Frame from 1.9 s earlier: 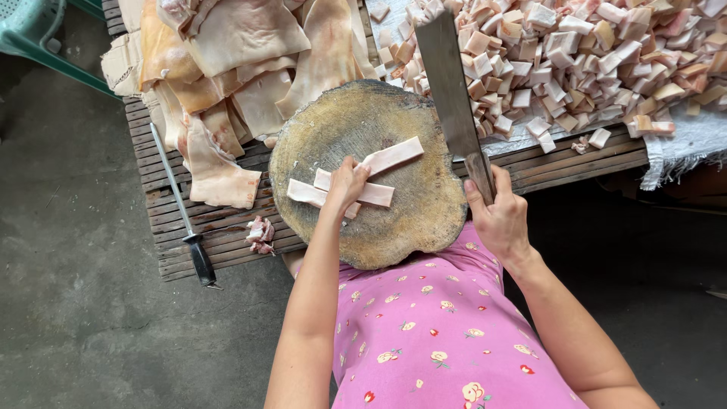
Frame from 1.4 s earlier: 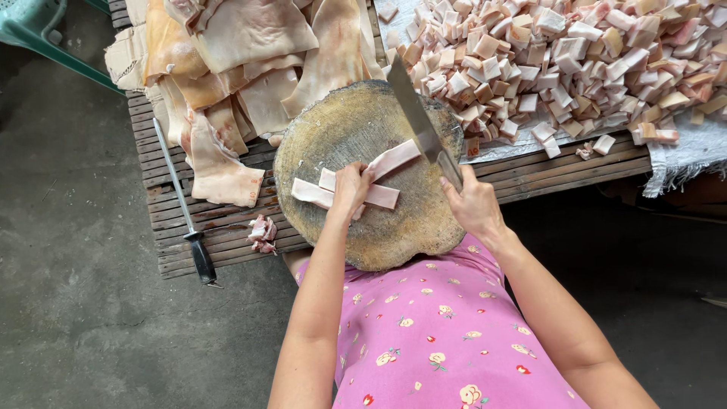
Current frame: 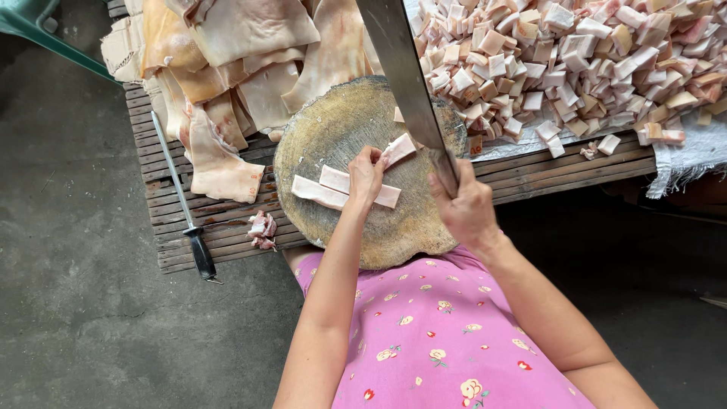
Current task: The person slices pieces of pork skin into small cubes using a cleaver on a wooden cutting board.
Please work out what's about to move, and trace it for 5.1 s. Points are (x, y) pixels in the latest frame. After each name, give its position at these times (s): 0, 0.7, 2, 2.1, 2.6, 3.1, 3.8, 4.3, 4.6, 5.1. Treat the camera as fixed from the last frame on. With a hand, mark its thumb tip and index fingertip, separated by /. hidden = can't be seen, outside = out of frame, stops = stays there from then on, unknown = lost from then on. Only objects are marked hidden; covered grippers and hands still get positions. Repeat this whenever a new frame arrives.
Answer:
steel cleaver: (415, 102) (402, 170) (413, 110) (405, 97) (403, 106) (403, 143) (392, 137) (387, 158) (456, 123) (526, 85)
pork skin strip: (346, 183) (363, 190) (369, 162) (371, 162) (374, 163) (374, 167) (375, 171) (367, 180) (391, 153) hidden
left hand: (384, 158)/(380, 154) (350, 195)/(341, 176) (353, 165)/(350, 164) (355, 166)/(352, 164) (363, 167)/(360, 162) (362, 168)/(360, 163) (365, 169)/(366, 162) (366, 171)/(362, 168) (399, 174)/(367, 139) (487, 76)/(463, 41)
right hand: (432, 180)/(446, 170) (433, 214)/(446, 204) (434, 176)/(448, 164) (427, 178)/(442, 169) (426, 181)/(438, 175) (428, 195)/(441, 190) (421, 197)/(433, 186) (415, 203)/(425, 201) (460, 186)/(472, 184) (507, 140)/(509, 152)

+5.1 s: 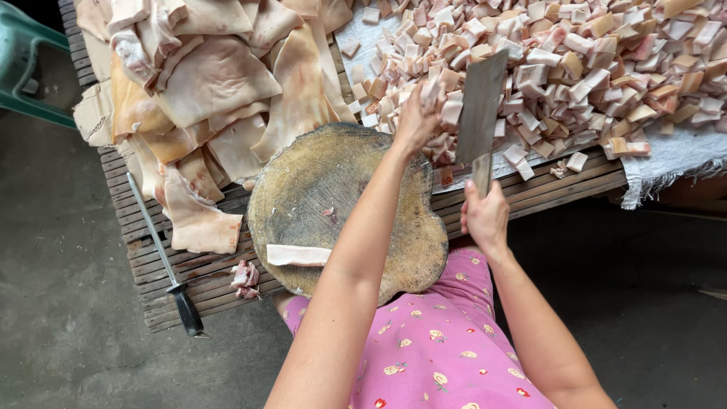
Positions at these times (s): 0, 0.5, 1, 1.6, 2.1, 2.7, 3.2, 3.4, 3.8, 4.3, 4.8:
steel cleaver: (479, 125) (433, 169) (422, 179) (387, 160) (373, 162) (375, 168) (384, 197) (370, 164) (369, 196) (357, 210) (420, 178)
pork skin strip: (306, 257) (304, 253) (316, 248) (358, 214) (357, 211) (357, 214) (358, 220) (360, 212) (359, 217) (358, 214) (375, 193)
left hand: (445, 113)/(418, 81) (298, 246)/(291, 220) (320, 259)/(299, 250) (342, 230)/(335, 221) (337, 225)/(335, 222) (343, 220)/(340, 216) (346, 219)/(341, 212) (351, 215)/(349, 210) (349, 216)/(348, 212) (355, 216)/(346, 208) (386, 213)/(359, 179)
right hand: (469, 180)/(473, 190) (451, 224)/(461, 218) (441, 235)/(454, 229) (411, 242)/(422, 225) (404, 228)/(417, 214) (404, 234)/(418, 223) (408, 241)/(421, 235) (399, 243)/(410, 233) (401, 245)/(413, 238) (387, 254)/(400, 245) (428, 237)/(439, 234)

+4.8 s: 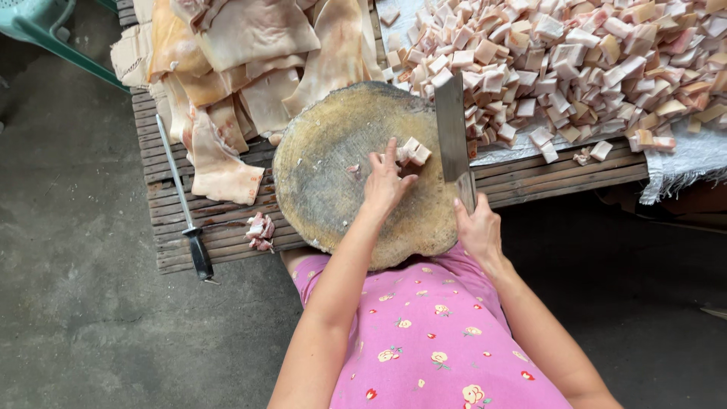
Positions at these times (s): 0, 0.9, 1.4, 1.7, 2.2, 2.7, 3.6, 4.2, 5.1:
steel cleaver: (454, 142) (562, 72) (436, 137) (428, 140) (431, 141) (453, 143) (381, 179) (366, 166) (371, 182)
tapered pork skin slab: (219, 170) (219, 170) (243, 145) (230, 161) (149, 123) (364, 143) (363, 177) (363, 179) (361, 190)
left hand: (412, 178)/(390, 140) (420, 93)/(418, 72) (271, 176)/(248, 165) (260, 188)/(248, 178) (107, 107)/(115, 105) (322, 155)/(319, 141) (323, 168)/(315, 160) (325, 174)/(327, 161) (316, 201)/(321, 193)
right hand: (455, 200)/(465, 200) (531, 140)/(538, 150) (448, 188)/(464, 179) (443, 191)/(459, 185) (446, 193)/(461, 189) (460, 193)/(470, 191) (407, 224)/(418, 215) (391, 212)/(405, 204) (399, 221)/(411, 211)

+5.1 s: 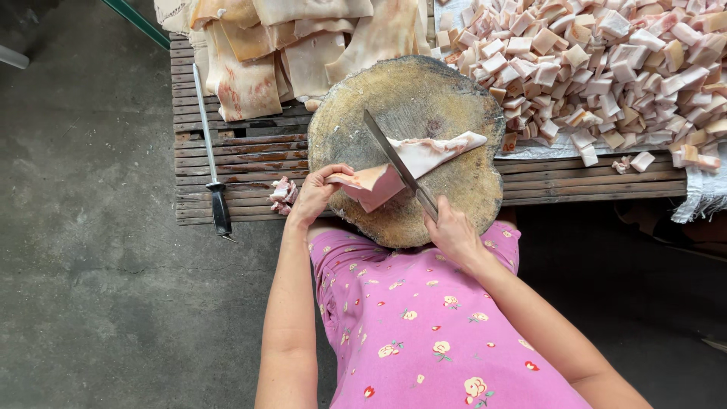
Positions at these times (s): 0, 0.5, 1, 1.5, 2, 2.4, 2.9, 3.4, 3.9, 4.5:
steel cleaver: (401, 167) (475, 133) (498, 108) (476, 117) (450, 138) (431, 139) (442, 116) (413, 148) (432, 141) (433, 125)
tapered pork skin slab: (389, 175) (395, 158) (397, 157) (391, 156) (386, 162) (347, 164) (344, 161) (341, 161) stops
left hand: (343, 180)/(349, 172) (395, 150)/(381, 129) (392, 146)/(391, 140) (381, 145)/(386, 136) (383, 152)/(387, 144) (388, 149)/(388, 143) (383, 147)/(386, 135) (387, 154)/(391, 143) (370, 150)/(384, 121) (405, 155)/(398, 149)
right hand: (425, 210)/(438, 202) (479, 200)/(493, 194) (498, 180)/(514, 174) (484, 181)/(494, 176) (464, 187)/(475, 188) (445, 189)/(459, 182) (462, 187)/(474, 179) (434, 199)/(450, 196) (446, 203)/(457, 199) (451, 193)/(463, 184)

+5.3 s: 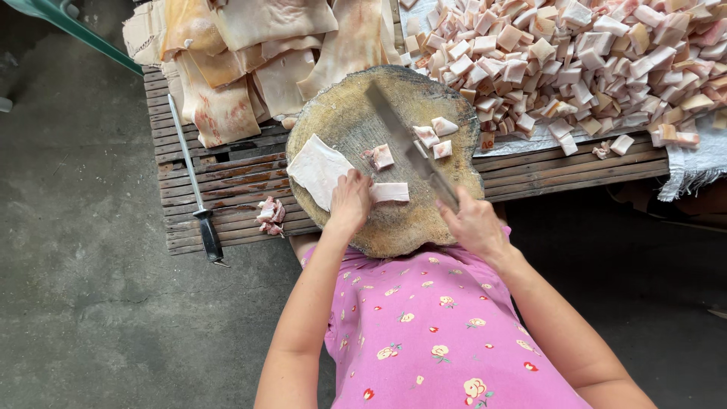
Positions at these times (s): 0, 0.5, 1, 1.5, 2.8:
steel cleaver: (411, 150) (421, 142) (396, 142) (387, 128) (567, 68)
left hand: (371, 201)/(368, 182) (371, 165)/(369, 169) (369, 158)/(368, 153) (374, 157)/(372, 155) (468, 71)/(482, 29)
right hand: (439, 204)/(451, 200) (445, 194)/(461, 189) (418, 189)/(433, 183) (413, 191)/(427, 188) (551, 128)/(562, 135)

